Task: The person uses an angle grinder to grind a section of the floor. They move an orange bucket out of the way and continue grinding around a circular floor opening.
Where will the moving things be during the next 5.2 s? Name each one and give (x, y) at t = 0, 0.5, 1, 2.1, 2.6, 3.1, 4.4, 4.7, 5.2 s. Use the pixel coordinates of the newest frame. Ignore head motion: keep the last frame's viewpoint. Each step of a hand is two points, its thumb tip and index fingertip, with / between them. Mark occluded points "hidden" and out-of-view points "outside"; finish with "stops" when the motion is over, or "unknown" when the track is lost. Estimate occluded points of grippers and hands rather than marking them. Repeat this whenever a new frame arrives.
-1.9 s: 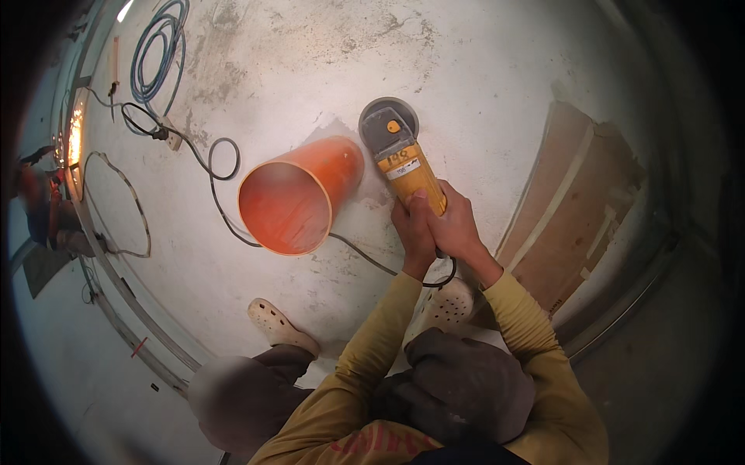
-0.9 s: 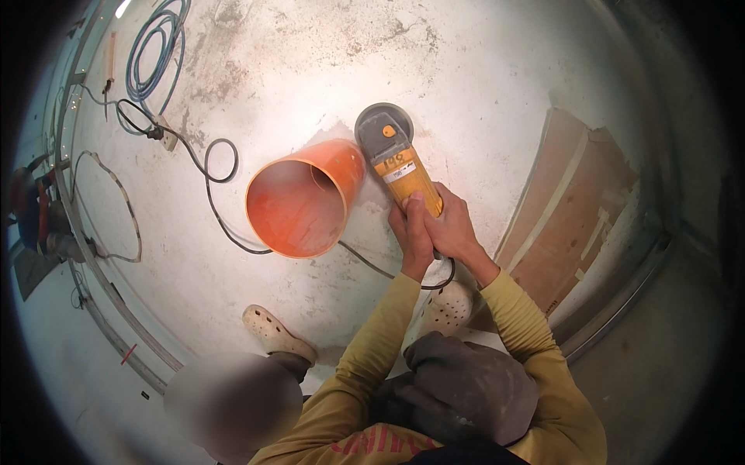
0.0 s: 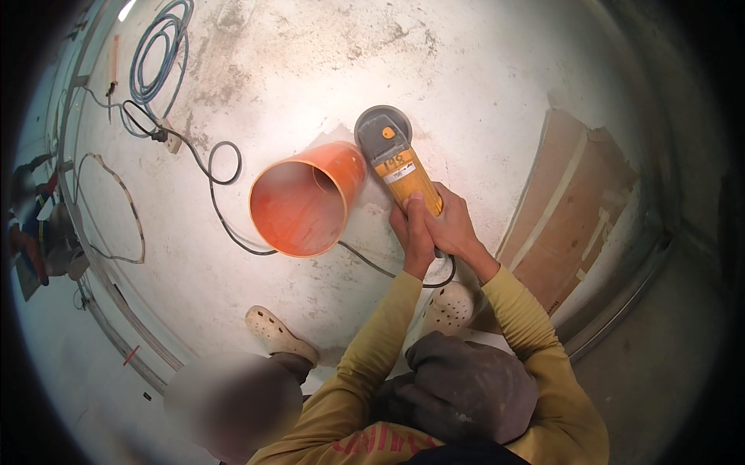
yellow angle grinder: (400, 172) (406, 181) (404, 179) (453, 202) (448, 191) (441, 185) (469, 207) (480, 196) (502, 222)
left hand: (412, 194)/(419, 187) (417, 201)/(423, 195) (415, 200)/(422, 193) (484, 223)/(476, 214) (468, 198)/(467, 194) (465, 197)/(464, 192) (482, 241)/(475, 215) (305, 280)/(286, 270) (166, 128)/(162, 131)
right hand: (414, 201)/(421, 189) (416, 210)/(424, 199) (417, 209)/(424, 197) (450, 249)/(481, 217) (469, 272)/(462, 260) (472, 267)/(460, 252) (454, 262)/(454, 234) (456, 234)/(462, 217) (473, 253)/(480, 239)

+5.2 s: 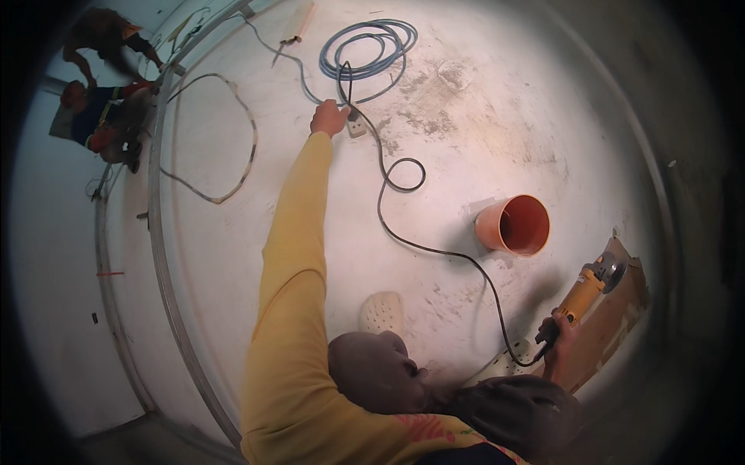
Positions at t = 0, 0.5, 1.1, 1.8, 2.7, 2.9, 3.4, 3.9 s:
yellow angle grinder: (581, 296) (588, 306) (578, 294) (583, 268) (574, 263) (572, 267) (573, 268) (562, 273)
left hand: (348, 110)/(336, 109) (351, 112)/(351, 115) (517, 320)/(515, 287) (588, 262)/(585, 264) (582, 273)/(577, 271) (583, 280)/(577, 275) (586, 290)/(571, 278) (501, 327)/(493, 316)
right hand: (559, 313)/(560, 309) (560, 321)/(559, 321) (552, 315)/(552, 312) (569, 331)/(569, 317) (558, 327)/(560, 328) (554, 324)/(580, 318) (555, 303)/(577, 292) (541, 297)/(556, 288)

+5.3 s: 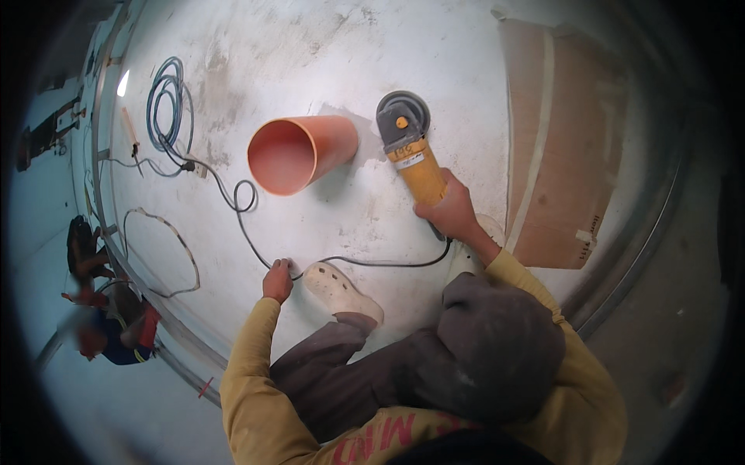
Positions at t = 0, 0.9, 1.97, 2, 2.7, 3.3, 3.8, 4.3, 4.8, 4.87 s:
left hand: (288, 267)/(288, 261) (438, 169)/(429, 170) (430, 164)/(422, 166) (430, 163)/(422, 165) (431, 163)/(423, 165) (430, 162)/(423, 165) (433, 171)/(423, 174) stops

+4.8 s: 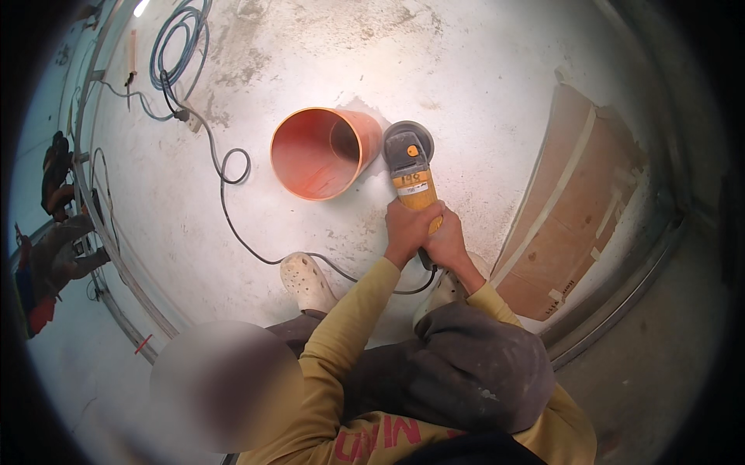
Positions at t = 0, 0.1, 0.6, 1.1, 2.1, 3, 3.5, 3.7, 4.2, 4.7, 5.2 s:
yellow angle grinder: (413, 188) (413, 188) (412, 189) (412, 194) (411, 195) (374, 227) (358, 209) (359, 213) (345, 208) (343, 221) (338, 220)
left hand: (439, 203)/(432, 203) (439, 203)/(432, 203) (438, 207)/(431, 207) (435, 212)/(429, 212) (437, 211)/(431, 211) (398, 234)/(393, 236) (380, 218)/(374, 220) (379, 219)/(373, 217) (359, 215)/(358, 210) (366, 221)/(364, 213) (363, 220)/(360, 212)
right hand: (411, 229)/(421, 212) (411, 229)/(421, 211) (409, 233)/(419, 214) (409, 236)/(418, 218) (409, 237)/(419, 219) (383, 265)/(389, 246) (366, 250)/(370, 234) (365, 250)/(371, 226) (351, 242)/(359, 222) (350, 254)/(364, 218) (352, 251)/(359, 218)

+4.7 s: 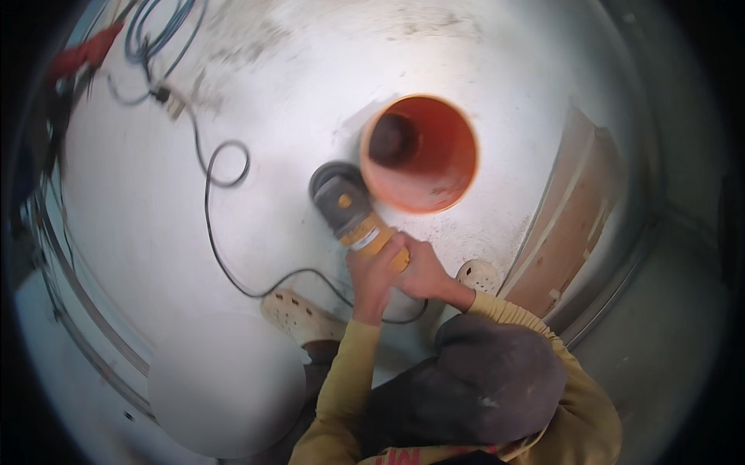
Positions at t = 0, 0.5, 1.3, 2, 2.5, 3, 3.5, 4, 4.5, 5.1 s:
yellow angle grinder: (364, 235) (362, 235) (380, 217) (382, 217) (385, 217) (393, 222) (398, 223) (404, 226) (434, 226) (429, 220)
left hand: (398, 236)/(390, 226) (398, 236)/(389, 226) (410, 224)/(402, 221) (412, 223)/(404, 220) (416, 224)/(406, 220) (423, 227)/(413, 222) (428, 230)/(420, 226) (434, 233)/(425, 230) (462, 239)/(452, 234) (456, 234)/(447, 229)
right hand: (376, 273)/(384, 230) (380, 270)/(381, 231) (390, 260)/(393, 235) (395, 261)/(395, 237) (397, 261)/(398, 239) (404, 263)/(406, 240) (410, 266)/(411, 239) (416, 267)/(416, 243) (432, 267)/(436, 242) (427, 261)/(432, 238)

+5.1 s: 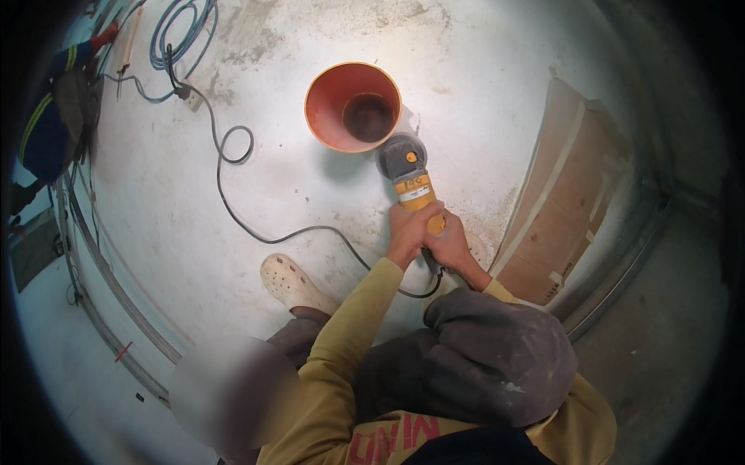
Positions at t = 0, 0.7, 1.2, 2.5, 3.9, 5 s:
yellow angle grinder: (414, 193) (413, 189) (408, 190) (450, 169) (499, 135) (454, 152)
orange plastic pipe section: (354, 107) (354, 107) (354, 107) (354, 107) (285, 35) (317, 9)
left hand: (439, 203)/(433, 201) (438, 200)/(433, 198) (433, 200)/(428, 198) (472, 186)/(467, 180) (210, 49)/(224, 52) (469, 175)/(466, 174)
right hand: (414, 232)/(421, 213) (411, 228)/(420, 211) (409, 228)/(416, 210) (441, 207)/(453, 188) (476, 167)/(483, 160) (447, 189)/(455, 176)

